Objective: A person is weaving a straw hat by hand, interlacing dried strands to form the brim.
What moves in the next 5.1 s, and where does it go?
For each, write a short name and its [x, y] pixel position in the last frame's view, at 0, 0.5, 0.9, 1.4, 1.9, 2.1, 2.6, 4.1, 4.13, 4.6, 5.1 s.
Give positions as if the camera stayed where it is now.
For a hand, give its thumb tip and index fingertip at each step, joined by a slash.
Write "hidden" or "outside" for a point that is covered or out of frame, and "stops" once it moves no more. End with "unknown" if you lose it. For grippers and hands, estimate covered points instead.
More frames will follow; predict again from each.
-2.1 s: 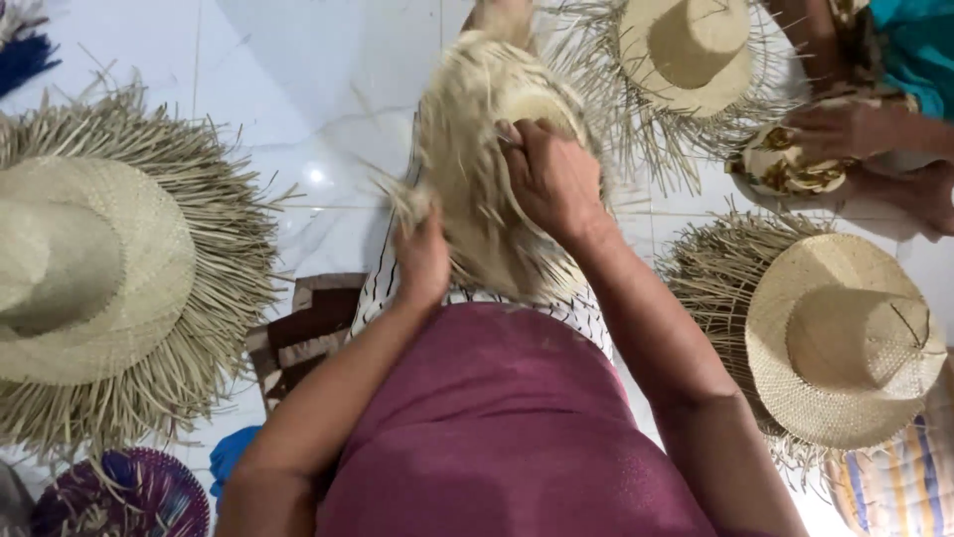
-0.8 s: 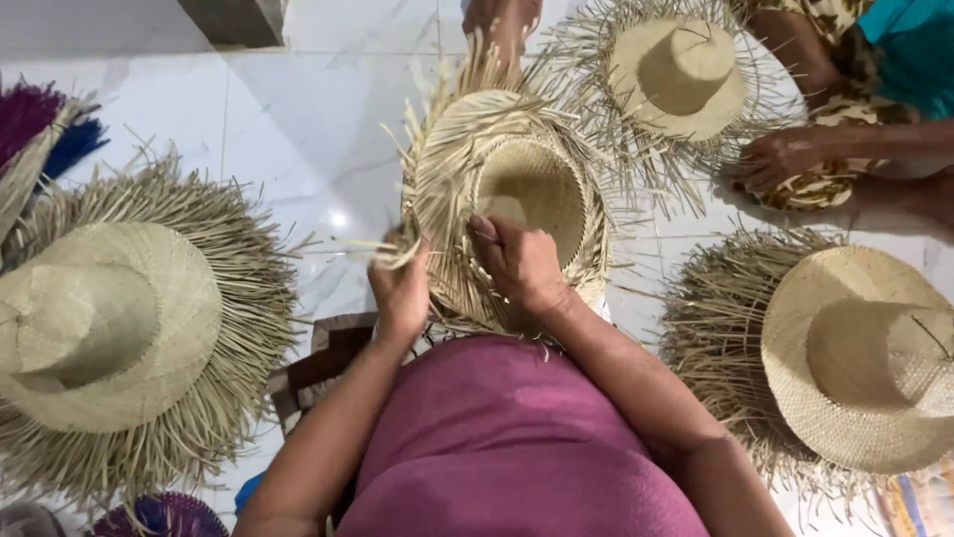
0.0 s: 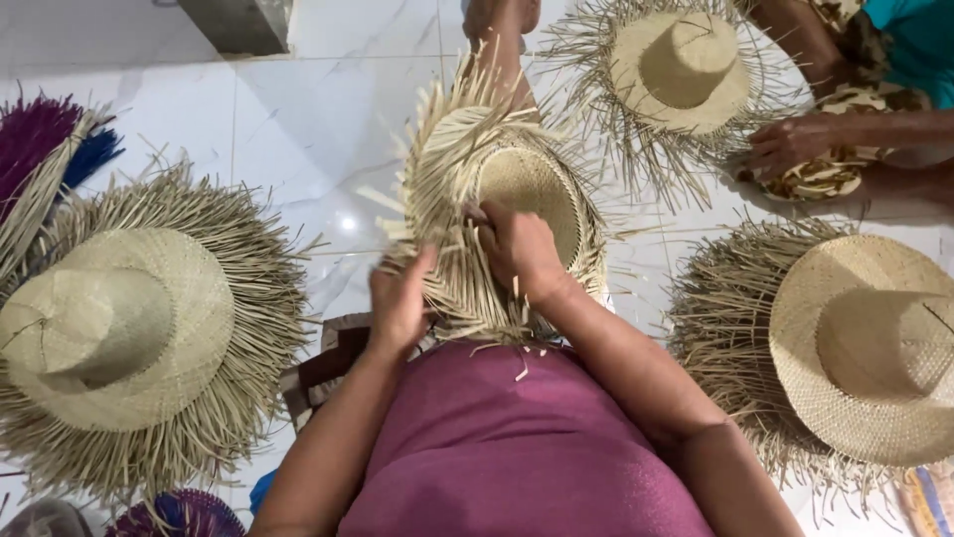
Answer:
woven straw hat: [501, 216] [473, 206] [521, 206] [457, 232] [466, 221] [475, 221] [481, 213] [708, 209] [754, 216] [891, 338] [842, 332]
left hand: [429, 251]/[426, 263] [384, 206]/[419, 210] [421, 290]/[431, 294] [395, 324]/[406, 324] [408, 302]/[433, 303] [415, 314]/[437, 311] [422, 335]/[436, 323] [453, 306]/[467, 295] [454, 304]/[469, 293] [459, 295]/[475, 282] [464, 294]/[480, 285]
right hand: [478, 231]/[483, 228] [458, 239]/[460, 239] [480, 255]/[484, 243] [486, 288]/[485, 292] [464, 366]/[478, 267] [463, 357]/[469, 279] [477, 311]/[481, 269] [696, 294]/[677, 292] [707, 300]/[686, 299] [809, 392]/[782, 378] outside

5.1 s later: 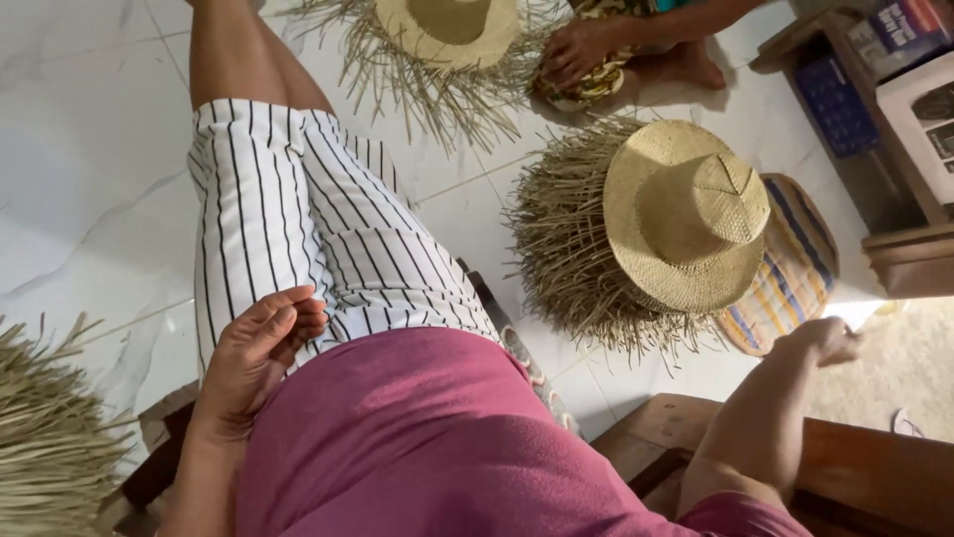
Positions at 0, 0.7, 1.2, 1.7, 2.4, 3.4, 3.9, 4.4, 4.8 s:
woven straw hat with fringed brim: [22, 462] [22, 462] [22, 462] [22, 462] outside outside [86, 208] [200, 218] [253, 194]
left hand: [289, 310]/[309, 290] [311, 299]/[320, 279] [293, 296]/[306, 279] [224, 307]/[203, 293] [57, 483]/outside outside [92, 298]/[88, 306] [250, 275]/[253, 261] outside
right hand: [833, 322]/[834, 323] [587, 157]/[581, 155] [359, 219]/[366, 214] [363, 212]/[369, 206] [356, 216]/[361, 207] [353, 199]/[358, 193] [421, 165]/[430, 148] [419, 131]/[436, 166] [321, 250]/[320, 242]

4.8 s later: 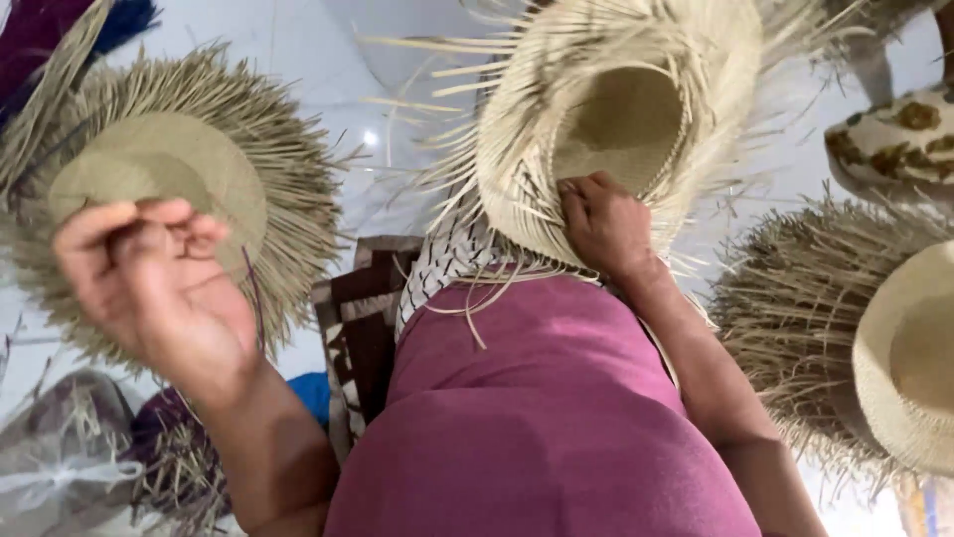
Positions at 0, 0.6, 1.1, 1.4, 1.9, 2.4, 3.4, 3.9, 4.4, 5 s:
woven straw hat with fringed brim: [619, 127] [703, 95] [770, 99] [786, 102] [790, 85] [767, 81] [728, 91] [788, 70] [817, 60] [784, 81]
left hand: [146, 221]/[114, 205] [514, 203]/[514, 185] [515, 211]/[498, 209] [505, 224]/[503, 226] [475, 289]/[490, 278] [563, 324]/[602, 280] [473, 217]/[475, 204] [479, 212]/[472, 208] [494, 256]/[473, 283] [482, 212]/[468, 201]
right hand: [563, 198]/[562, 190] [549, 209]/[563, 186] [555, 207]/[569, 187] [556, 201]/[565, 188] [540, 199]/[563, 205] [574, 197]/[575, 182] [672, 224]/[681, 181] [533, 247]/[513, 226] [529, 228]/[507, 200] [530, 225]/[515, 205]

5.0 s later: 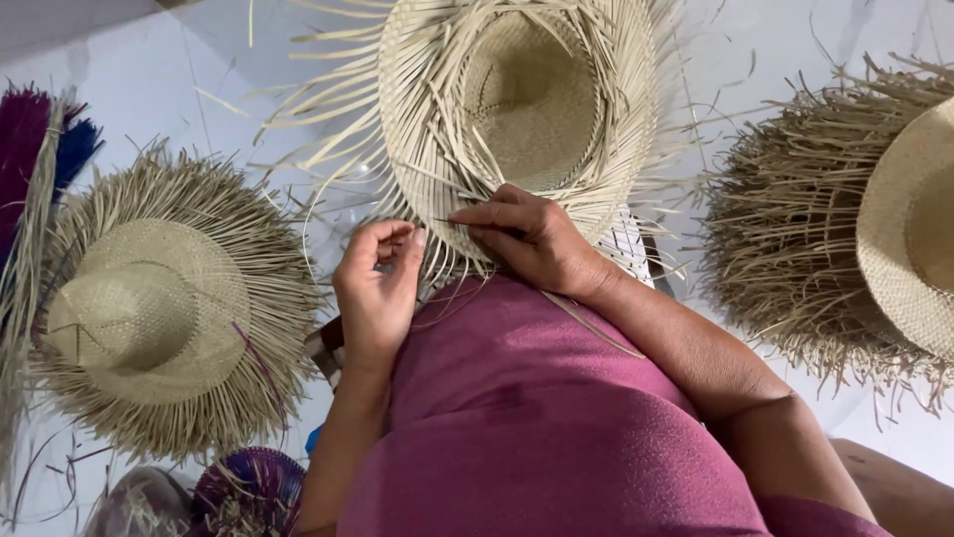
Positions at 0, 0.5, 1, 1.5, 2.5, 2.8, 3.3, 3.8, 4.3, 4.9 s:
left hand: [425, 235]/[410, 227] [444, 243]/[437, 231] [442, 229]/[437, 226] [439, 234]/[440, 229] [470, 285]/[455, 255] [449, 227]/[430, 221] [436, 226]/[427, 208] [441, 222]/[433, 210] [446, 222]/[441, 218] [434, 233]/[440, 221]
right hand: [479, 233]/[456, 218] [482, 236]/[472, 225] [493, 232]/[472, 222] [490, 234]/[469, 227] [495, 231]/[470, 218] [494, 231]/[469, 218] [506, 232]/[481, 219] [502, 236]/[480, 225] [497, 234]/[476, 229] [492, 241]/[478, 233]

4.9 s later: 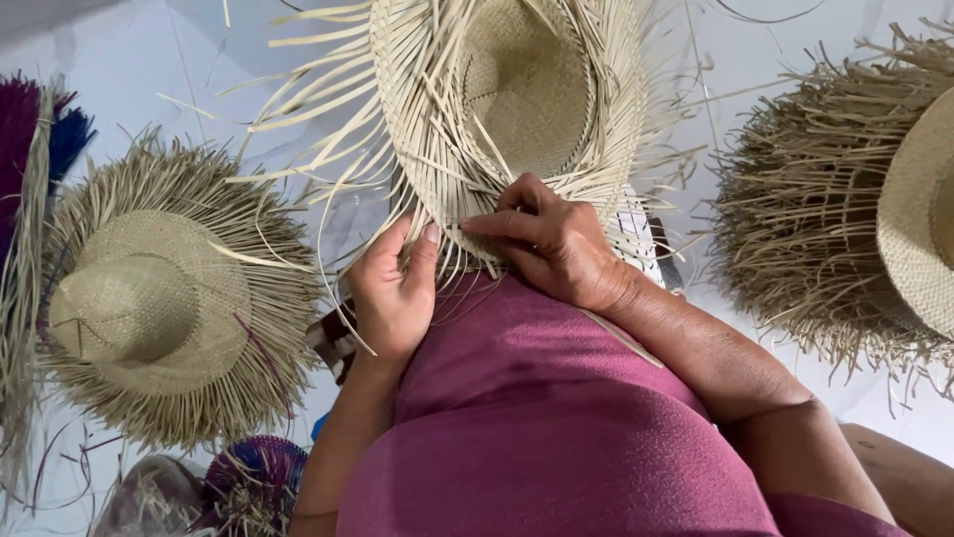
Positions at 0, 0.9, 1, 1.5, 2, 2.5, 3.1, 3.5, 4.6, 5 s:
left hand: [427, 231]/[434, 219] [446, 308]/[448, 301] [468, 476]/[475, 465] [430, 228]/[455, 225] [430, 228]/[456, 218] [436, 220]/[451, 209] [434, 225]/[450, 218] [433, 234]/[446, 230] [459, 255]/[467, 250] [438, 238]/[441, 227]

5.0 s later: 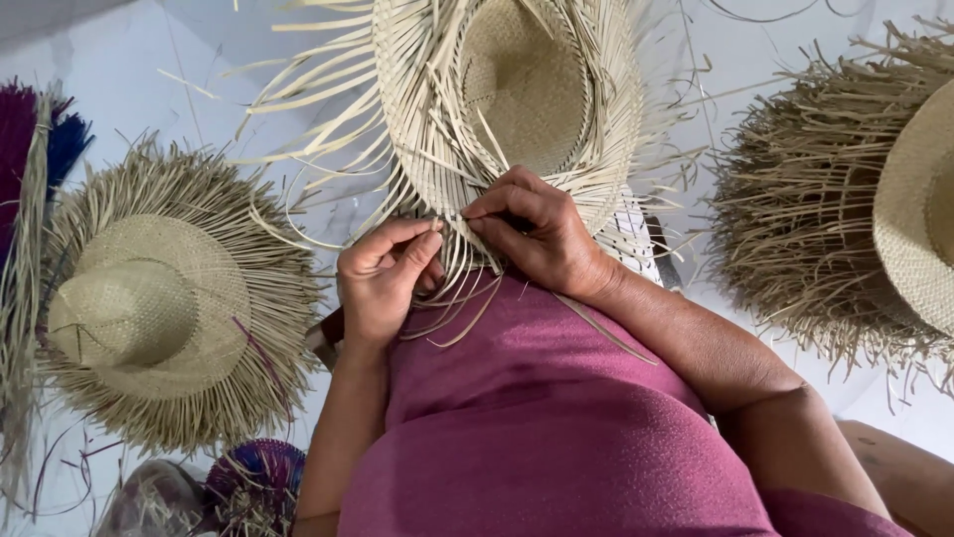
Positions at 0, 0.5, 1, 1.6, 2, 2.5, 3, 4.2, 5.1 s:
left hand: [434, 236]/[437, 225] [431, 232]/[429, 223] [434, 226]/[431, 218] [442, 216]/[432, 216] [432, 227]/[421, 204] [448, 228]/[440, 228] [421, 232]/[445, 233] [431, 228]/[445, 226] [435, 230]/[435, 224]

